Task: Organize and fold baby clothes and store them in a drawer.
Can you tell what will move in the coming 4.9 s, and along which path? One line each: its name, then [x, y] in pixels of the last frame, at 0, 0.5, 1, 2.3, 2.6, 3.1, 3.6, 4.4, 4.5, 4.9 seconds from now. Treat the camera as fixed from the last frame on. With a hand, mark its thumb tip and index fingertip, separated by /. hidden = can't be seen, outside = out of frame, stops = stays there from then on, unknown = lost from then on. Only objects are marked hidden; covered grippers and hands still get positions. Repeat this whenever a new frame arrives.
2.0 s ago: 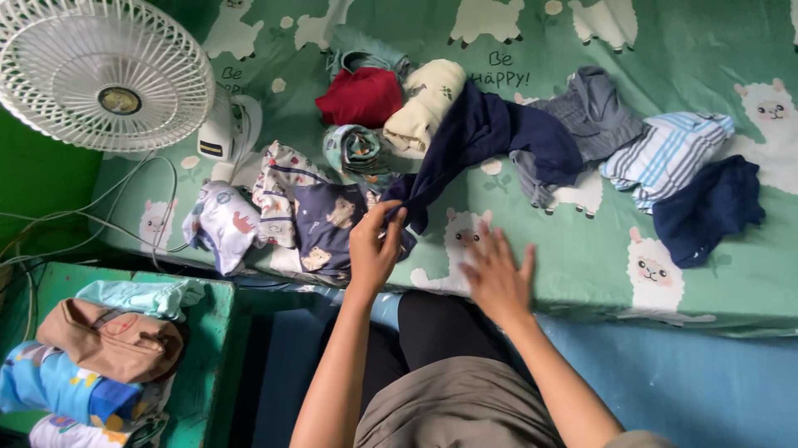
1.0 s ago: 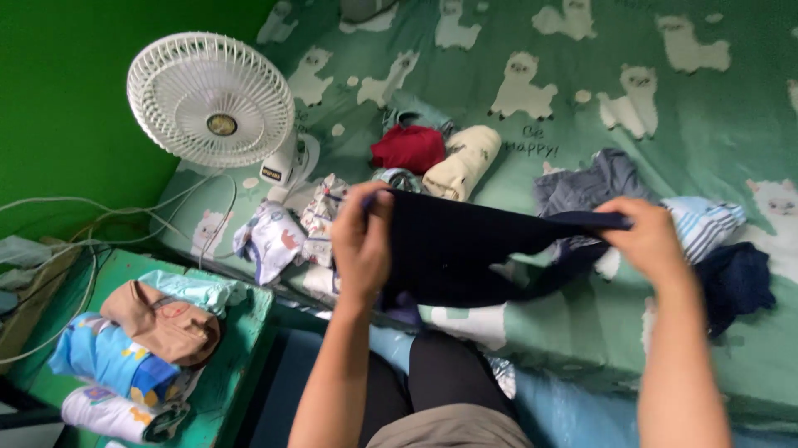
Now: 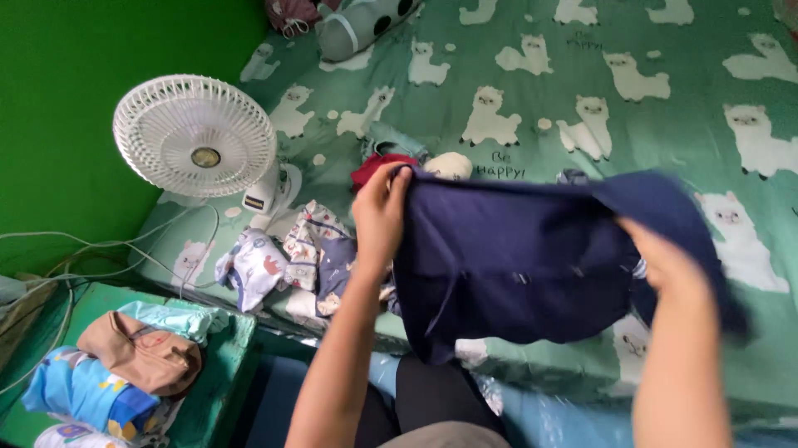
navy long-sleeved baby shirt: [536, 255] [549, 234] [573, 188] [525, 289] [521, 268] [519, 277] [521, 280] [510, 293] stops
left hand: [403, 177]/[400, 170] [398, 173]/[401, 161] [417, 197]/[419, 189] [548, 238]/[552, 217] [482, 280]/[488, 274] [449, 266]/[449, 254] [434, 237]/[438, 227] [415, 255]/[420, 254] [416, 255]/[420, 254] [509, 208]/[498, 198]
right hand: [620, 212]/[633, 208] [658, 169]/[652, 153] unknown

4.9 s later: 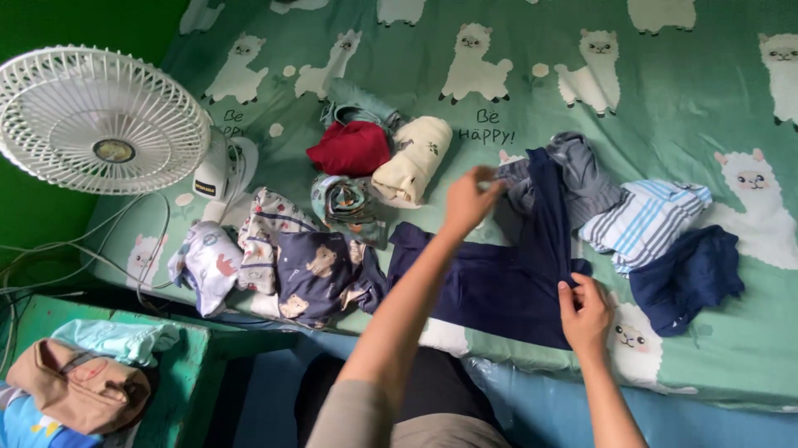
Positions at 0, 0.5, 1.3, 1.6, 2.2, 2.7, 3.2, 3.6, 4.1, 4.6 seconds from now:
navy long-sleeved baby shirt: [499, 289] [479, 280] [487, 294] [487, 290] [481, 295] [492, 296] stops
navy baby pants: [686, 276] [686, 276] [686, 276] [686, 276] [686, 276] [714, 285] [602, 365] [395, 371] [419, 394] [422, 374]
left hand: [499, 186]/[487, 173] [540, 346]/[557, 334] [406, 246]/[392, 237] [396, 241]/[379, 233] [425, 263]/[417, 242] [465, 292]/[452, 251] [486, 327]/[498, 316] [418, 369]/[419, 332] [397, 395]/[418, 368] [259, 334]/[278, 321]
right hand: [561, 281]/[572, 274] [562, 290]/[565, 281] [581, 253]/[577, 245] [587, 246]/[587, 245] [570, 258]/[574, 241] [601, 283]/[612, 271] [601, 347]/[628, 338] [480, 370]/[482, 347] [492, 360]/[491, 358] [584, 331]/[582, 306]

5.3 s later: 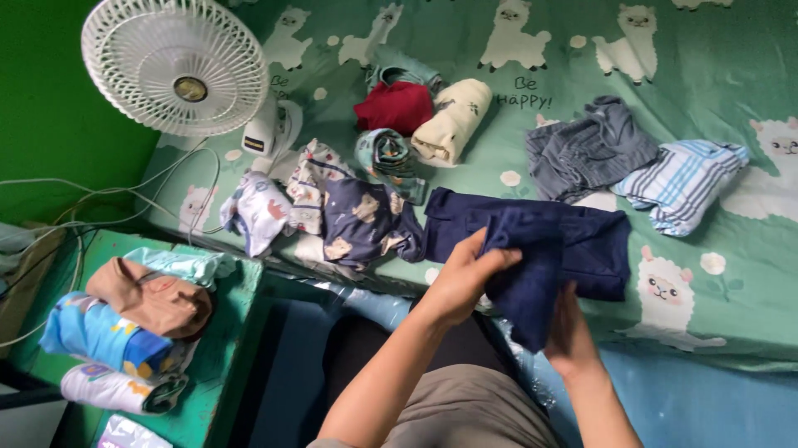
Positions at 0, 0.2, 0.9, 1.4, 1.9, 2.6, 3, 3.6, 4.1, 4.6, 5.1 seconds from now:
navy long-sleeved baby shirt: [567, 243] [567, 243] [567, 243] [513, 233] [516, 233] [513, 239] [523, 239] [522, 244] [529, 247] [501, 230] [504, 225]
navy baby pants: [526, 274] [550, 249] [539, 241] [533, 236] [535, 236] [528, 244] [542, 245] [539, 251] [541, 251] hidden hidden
left hand: [511, 261]/[518, 241] [494, 224]/[498, 215] [559, 286]/[540, 232] [576, 298]/[562, 246] [558, 263]/[549, 262] [554, 299]/[555, 279] [567, 304]/[558, 294] [566, 295]/[555, 288] [533, 276]/[528, 273] [529, 273]/[519, 254] [501, 249]/[491, 241]
right hand: [563, 288]/[558, 267] [597, 252]/[594, 243] [583, 251]/[638, 251] [577, 245]/[594, 223] [604, 252]/[593, 238] [581, 283]/[558, 269] [589, 299]/[575, 276] [578, 298]/[561, 277] [565, 292]/[562, 267] [540, 264]/[527, 244] [520, 267]/[507, 231]

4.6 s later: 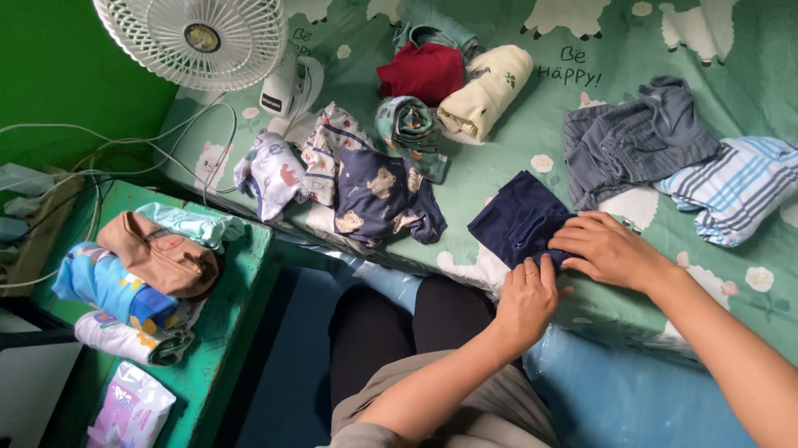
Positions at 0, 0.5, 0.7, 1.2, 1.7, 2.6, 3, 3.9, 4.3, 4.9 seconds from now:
navy long-sleeved baby shirt: [526, 227] [531, 221] [520, 219] [511, 207] [486, 219] [446, 146] [471, 156] [532, 101] [544, 112] [536, 107]
green patterned baby garment: [408, 131] [408, 131] [408, 131] [408, 131] [408, 131] [408, 131] [408, 131] [408, 131] [409, 102] [423, 101]
left hand: [550, 275]/[542, 252] [523, 243]/[512, 232] [509, 236]/[497, 232] [502, 212]/[492, 207] [479, 195]/[474, 186] [440, 169]/[418, 148] [475, 168]/[441, 148] [520, 114]/[485, 118] [421, 108]/[407, 86] [405, 105]/[388, 75]
right hand: [563, 265]/[553, 242] [540, 266]/[532, 227] [530, 255]/[519, 211] [505, 216]/[538, 219] [506, 211]/[508, 197] [473, 133]/[472, 147] [504, 154]/[481, 166] [562, 97]/[562, 114] [571, 106]/[565, 116] [554, 110]/[573, 98]

